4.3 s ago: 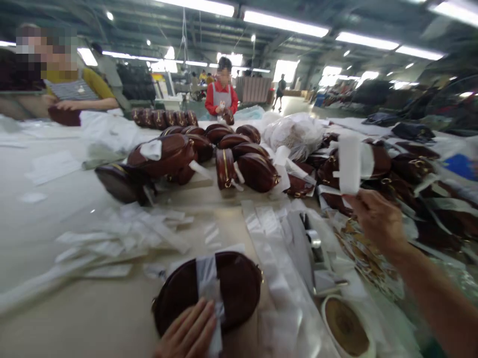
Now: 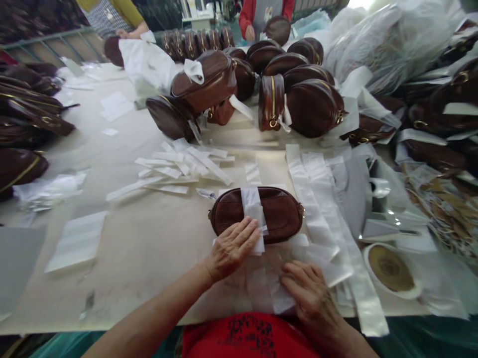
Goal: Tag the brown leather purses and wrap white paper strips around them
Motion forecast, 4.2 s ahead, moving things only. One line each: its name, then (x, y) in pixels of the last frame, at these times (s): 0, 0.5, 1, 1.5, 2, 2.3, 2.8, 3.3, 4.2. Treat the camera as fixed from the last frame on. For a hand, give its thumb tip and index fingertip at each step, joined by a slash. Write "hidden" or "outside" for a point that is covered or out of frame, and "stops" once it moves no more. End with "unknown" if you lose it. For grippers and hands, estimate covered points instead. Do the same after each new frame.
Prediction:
left hand: (247, 244)/(260, 233) (246, 244)/(259, 233) (250, 247)/(261, 234) (246, 252)/(257, 236) (255, 250)/(259, 235) (259, 247)/(259, 236) (259, 242)/(261, 234) (259, 246)/(263, 235) (252, 244)/(261, 234)
right hand: (298, 289)/(279, 283) (272, 275)/(257, 271) (274, 275)/(259, 273) (269, 261)/(259, 262) (271, 279)/(256, 277) (275, 276)/(260, 274) (275, 260)/(261, 259) (274, 288)/(258, 284) (276, 262)/(261, 262)

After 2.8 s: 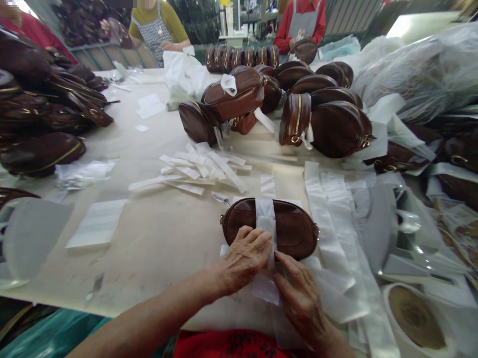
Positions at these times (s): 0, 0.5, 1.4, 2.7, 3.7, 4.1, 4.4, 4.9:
left hand: (269, 256)/(273, 247) (269, 260)/(275, 250) (263, 257)/(272, 247) (263, 249)/(270, 239) (264, 249)/(270, 239) (264, 249)/(270, 240) (265, 248)/(271, 238) (266, 248)/(276, 238)
right hand: (285, 279)/(270, 274) (281, 309)/(264, 301) (289, 281)/(272, 278) (271, 226)/(270, 236) (273, 223)/(273, 234) (273, 221)/(273, 233) (293, 228)/(295, 222) (453, 262)/(439, 267)

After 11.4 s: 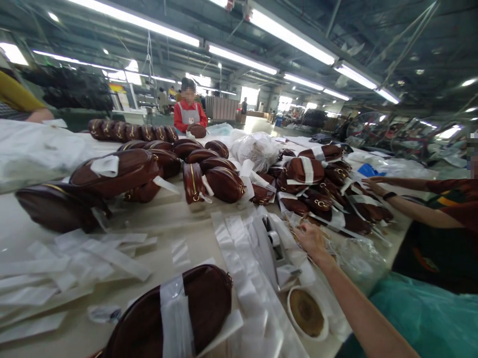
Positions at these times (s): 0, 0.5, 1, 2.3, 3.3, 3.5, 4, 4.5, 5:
hang tag with white string: (296, 231) (314, 212) (291, 218) (193, 306) (207, 315) (213, 306) (199, 324) (232, 325) (234, 314)
right hand: (294, 227)/(298, 231) (317, 206)/(317, 209) (297, 212)/(299, 214) (233, 308)/(226, 303) (224, 309)/(226, 302) (231, 305)/(232, 304) (246, 300)/(247, 302) (264, 305)/(268, 300) (241, 316)/(239, 304)

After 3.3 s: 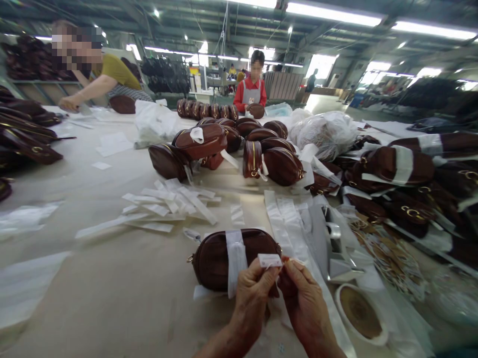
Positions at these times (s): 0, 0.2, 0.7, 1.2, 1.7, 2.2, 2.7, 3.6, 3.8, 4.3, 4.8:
hang tag with white string: (270, 262) (276, 258) (267, 263) (299, 275) (299, 269) (297, 268) (294, 268) (266, 263) (256, 270) (208, 273) (192, 246)
left hand: (282, 266)/(282, 271) (278, 267)/(281, 265) (278, 273)/(277, 269) (272, 282)/(293, 288) (301, 278)/(307, 277) (295, 276)/(300, 292) (294, 278)/(297, 290) (266, 268)/(263, 271) (259, 276)/(260, 286) (199, 281)/(202, 277) (188, 261)/(194, 255)
right hand: (285, 264)/(285, 260) (294, 263)/(292, 263) (314, 263)/(311, 266) (345, 270)/(347, 270) (307, 273)/(304, 264) (302, 267)/(295, 264) (296, 269)/(293, 273) (277, 278)/(265, 270) (262, 287)/(259, 279) (219, 285)/(216, 279) (189, 242)/(193, 248)

